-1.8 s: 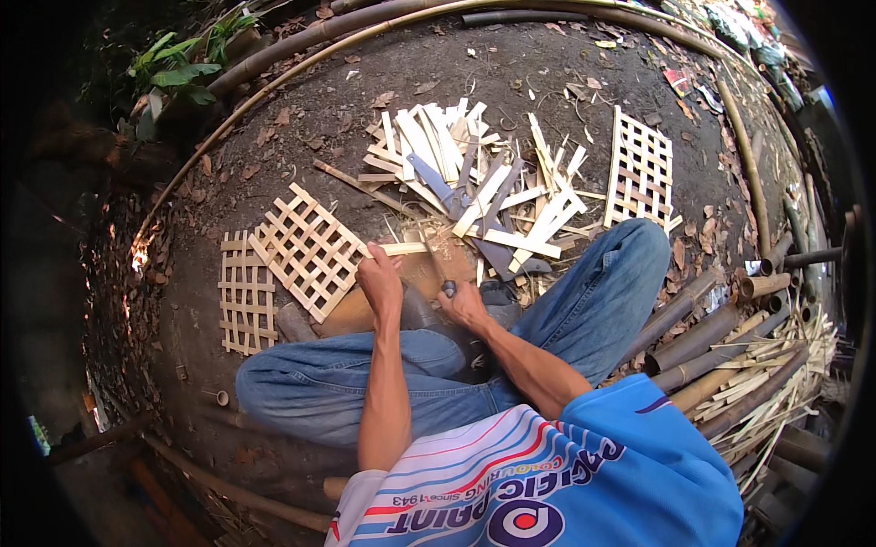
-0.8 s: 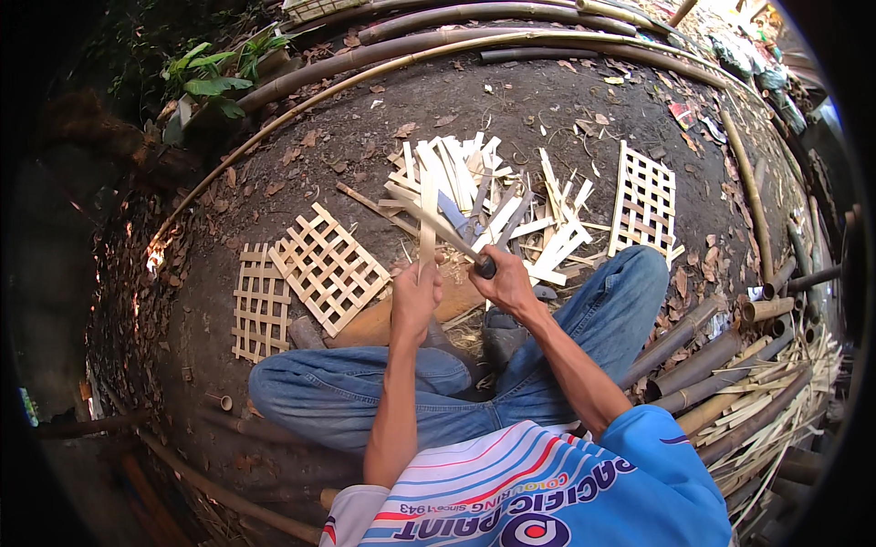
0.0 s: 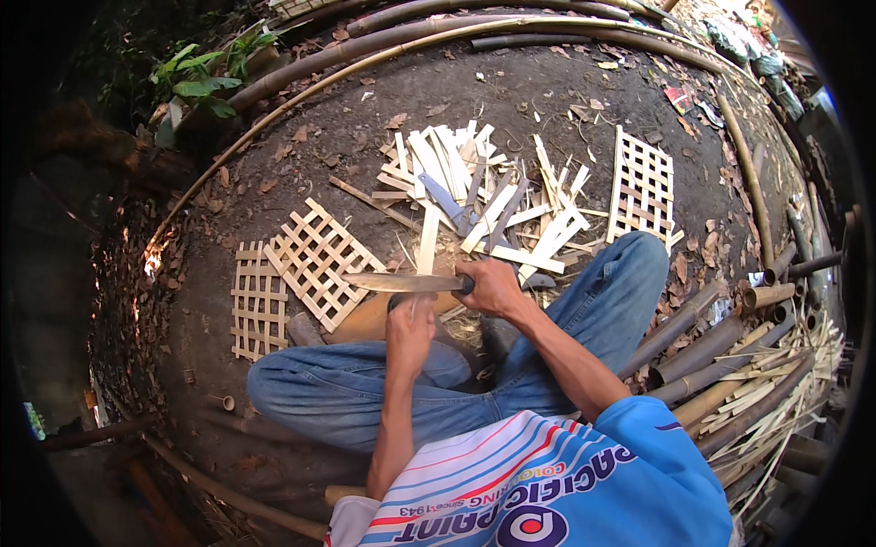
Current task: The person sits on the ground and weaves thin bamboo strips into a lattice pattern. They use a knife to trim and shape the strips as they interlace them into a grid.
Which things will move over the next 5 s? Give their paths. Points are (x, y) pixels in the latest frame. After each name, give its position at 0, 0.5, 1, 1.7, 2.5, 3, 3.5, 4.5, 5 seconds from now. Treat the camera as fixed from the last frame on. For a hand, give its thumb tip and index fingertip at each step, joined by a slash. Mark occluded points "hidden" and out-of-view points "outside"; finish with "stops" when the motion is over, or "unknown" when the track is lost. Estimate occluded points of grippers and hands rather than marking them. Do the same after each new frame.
large knife with dark handle: (408, 283) (406, 288) (410, 276) (399, 290) (448, 230) (445, 243) (436, 276) (417, 281) (414, 285)
pale flat bamboo strip: (426, 257) (428, 269) (426, 272) (412, 285) (388, 268) (395, 264) (396, 265) (399, 270) (391, 272)
left hand: (426, 297)/(435, 297) (428, 311)/(440, 316) (421, 307)/(432, 307) (408, 323)/(420, 317) (403, 295)/(408, 283) (356, 236)/(366, 237) (368, 254)/(379, 263) (369, 267)/(380, 284) (361, 270)/(374, 290)
right hand: (459, 291)/(462, 280) (458, 295)/(467, 289) (455, 280)/(464, 274) (450, 298)/(452, 286) (445, 280)/(447, 286) (449, 283)/(450, 279) (439, 306)/(453, 303) (421, 307)/(429, 310) (422, 308)/(433, 312)

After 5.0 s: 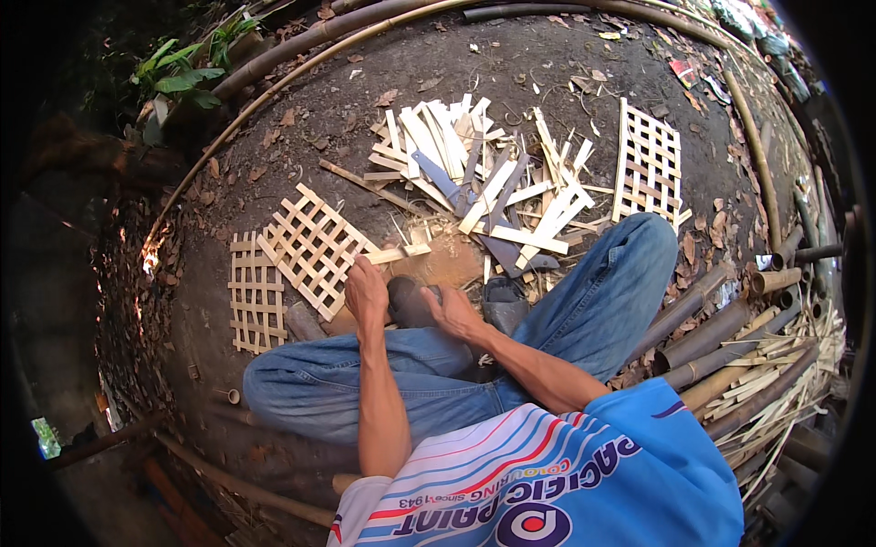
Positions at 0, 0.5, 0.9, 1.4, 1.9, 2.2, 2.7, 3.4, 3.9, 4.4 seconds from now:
large knife with dark handle: (416, 267) (443, 264) (421, 260) (443, 263) (435, 262) (437, 261) (420, 268) (434, 258) (426, 261) (433, 259)
left hand: (359, 254)/(375, 273) (366, 248)/(380, 263) (368, 246)/(382, 264) (365, 246)/(378, 263) (369, 243)/(381, 260) (366, 246)/(380, 262) (364, 251)/(374, 265) (375, 244)/(379, 255) (372, 242)/(380, 245) (372, 242)/(381, 244)
right hand: (424, 291)/(436, 294) (444, 281)/(456, 288) (431, 291)/(444, 296) (443, 282)/(456, 287) (440, 283)/(453, 288) (439, 286)/(455, 289) (435, 292)/(449, 295) (451, 280)/(467, 286) (435, 284)/(448, 290) (438, 282)/(454, 288)

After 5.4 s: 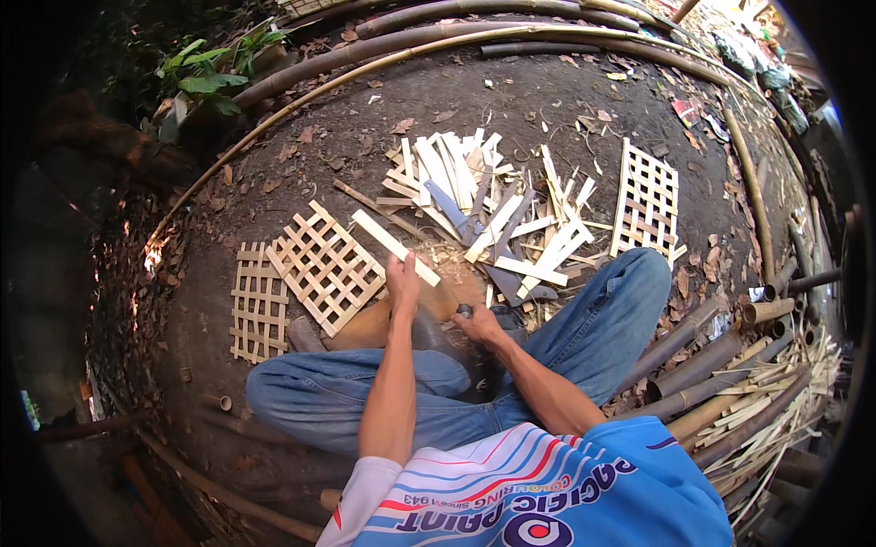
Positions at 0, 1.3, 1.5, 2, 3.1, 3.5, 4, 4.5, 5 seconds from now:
large knife with dark handle: (450, 290) (462, 244) (467, 243) (454, 243) (443, 264) (450, 258) (393, 298) (418, 287) (437, 290)
pale flat bamboo strip: (397, 248) (416, 312) (408, 311) (432, 312) (393, 314) (408, 286) (395, 276) (388, 271) (386, 274)
left hand: (411, 254)/(413, 251) (412, 309)/(416, 308) (414, 310)/(416, 309) (412, 325)/(421, 333) (392, 301)/(390, 285) (351, 264)/(360, 259) (371, 276)/(381, 280) (365, 272)/(372, 271) (359, 272)/(365, 265)
right hand: (452, 317)/(466, 315) (468, 276)/(474, 275) (470, 276)/(477, 270) (471, 277)/(476, 270) (437, 297)/(443, 302) (441, 287)/(450, 288) (412, 325)/(421, 317) (427, 321)/(439, 320) (439, 316)/(455, 318)

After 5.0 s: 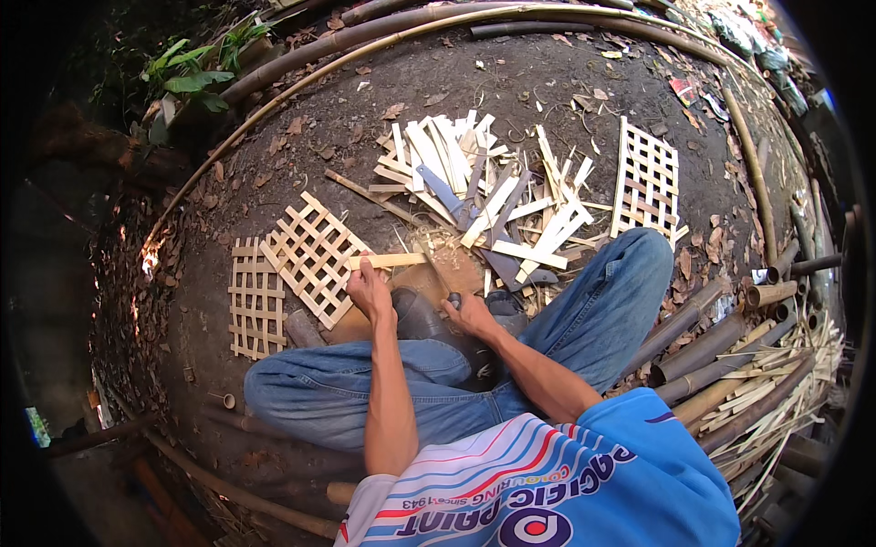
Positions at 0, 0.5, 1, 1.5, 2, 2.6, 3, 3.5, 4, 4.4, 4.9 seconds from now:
large knife with dark handle: (439, 276) (437, 280) (441, 286) (441, 286) (441, 286) (441, 286) (441, 286) (441, 286) (435, 271) (441, 271) (403, 280)
pale flat bamboo strip: (385, 261) (406, 279) (412, 277) (440, 265) (551, 235) stops
tan flat bamboo strip: (530, 254) (530, 254) (530, 254) (530, 254) (530, 254) (529, 252) (545, 213) (417, 266) (375, 265) (390, 266) (387, 269)
left hand: (361, 259)/(366, 252) (374, 258)/(381, 254) (397, 262)/(404, 264) (403, 259)/(410, 277) (424, 271)/(427, 279) (432, 281)/(431, 286) (430, 281)/(430, 283) (395, 253)/(396, 249) (351, 266)/(340, 254) (365, 263)/(363, 254) (357, 270)/(351, 259)
right hand: (442, 302)/(458, 304) (435, 288)/(439, 289) (437, 289)/(438, 294) (446, 280)/(453, 284) (523, 245)/(520, 249) (525, 245)/(519, 254) (526, 221)/(527, 222) (438, 274)/(438, 263) (447, 304)/(461, 292) (443, 299)/(460, 294) (411, 305)/(421, 302)

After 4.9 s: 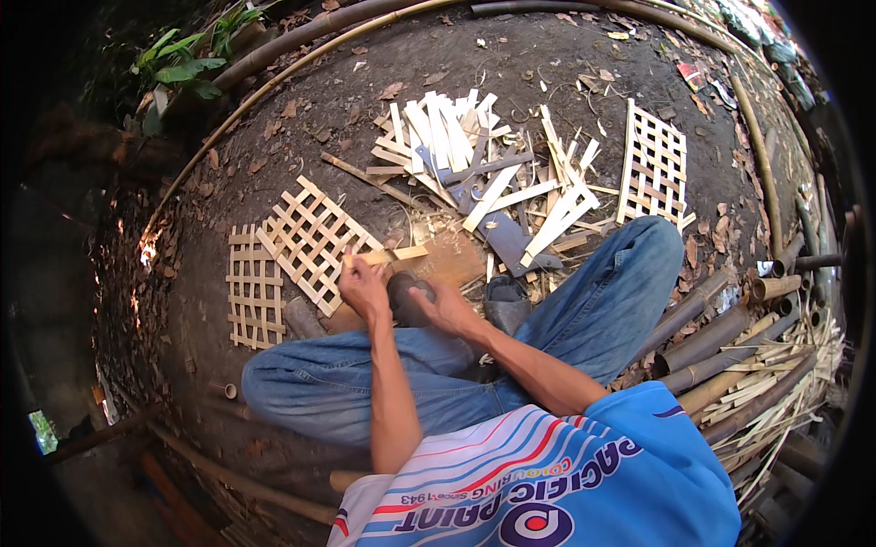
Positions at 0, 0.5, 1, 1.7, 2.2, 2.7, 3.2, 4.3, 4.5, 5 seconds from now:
large knife with dark handle: (402, 267) (419, 264) (411, 267) (449, 245) (446, 250) (423, 266) (424, 262) (413, 266) (434, 263) (439, 262)
left hand: (355, 255)/(349, 244) (355, 255)/(349, 244) (355, 250)/(352, 240) (372, 238)/(367, 231) (368, 239)/(373, 242) (370, 246)/(378, 249) stops
right hand: (411, 291)/(422, 288) (424, 293)/(436, 289) (428, 288)/(441, 285) (451, 268)/(459, 281) (448, 272)/(458, 274) (418, 289)/(426, 289) (431, 283)/(440, 279) (433, 283)/(445, 286) stops

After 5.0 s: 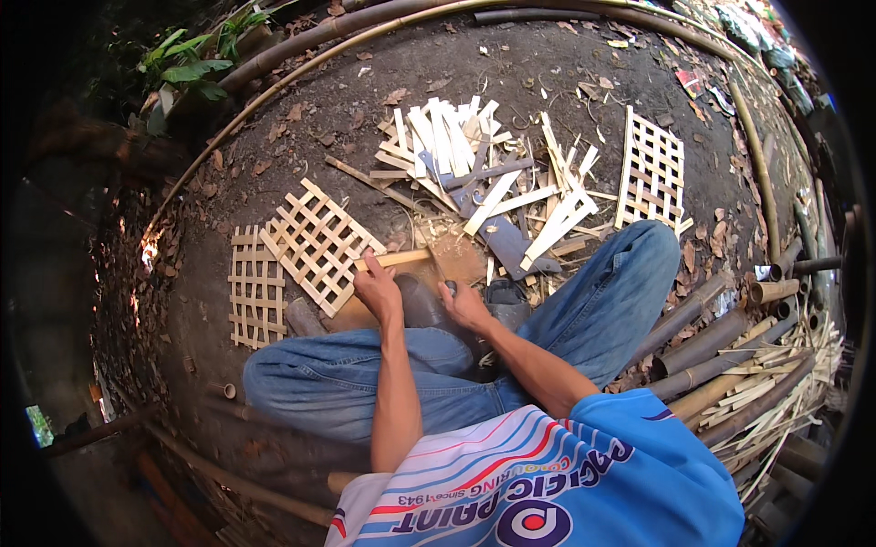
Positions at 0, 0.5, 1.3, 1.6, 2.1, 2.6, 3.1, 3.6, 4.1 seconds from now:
large knife with dark handle: (438, 265) (419, 268) (442, 259) (446, 207) (408, 253) (418, 255) (418, 262) (433, 226) (438, 219)
tan flat bamboo strip: (393, 258) (397, 255) (393, 242) (391, 210) (414, 210) (420, 236) (415, 256) (414, 270) (428, 270)
left hand: (369, 253)/(374, 250) (389, 260)/(389, 258) (412, 245)/(410, 241) (407, 230)/(411, 223) (425, 265)/(435, 271) (419, 285)/(431, 291) (410, 303)/(424, 316) (408, 318)/(422, 330) (413, 307)/(427, 319)
right hand: (437, 288)/(449, 292) (433, 300)/(438, 289) (450, 293)/(462, 290) (452, 253)/(461, 248) (459, 268)/(459, 254) (467, 271)/(465, 258) (461, 273)/(466, 263) (467, 261)/(472, 253) (472, 252)/(478, 245)

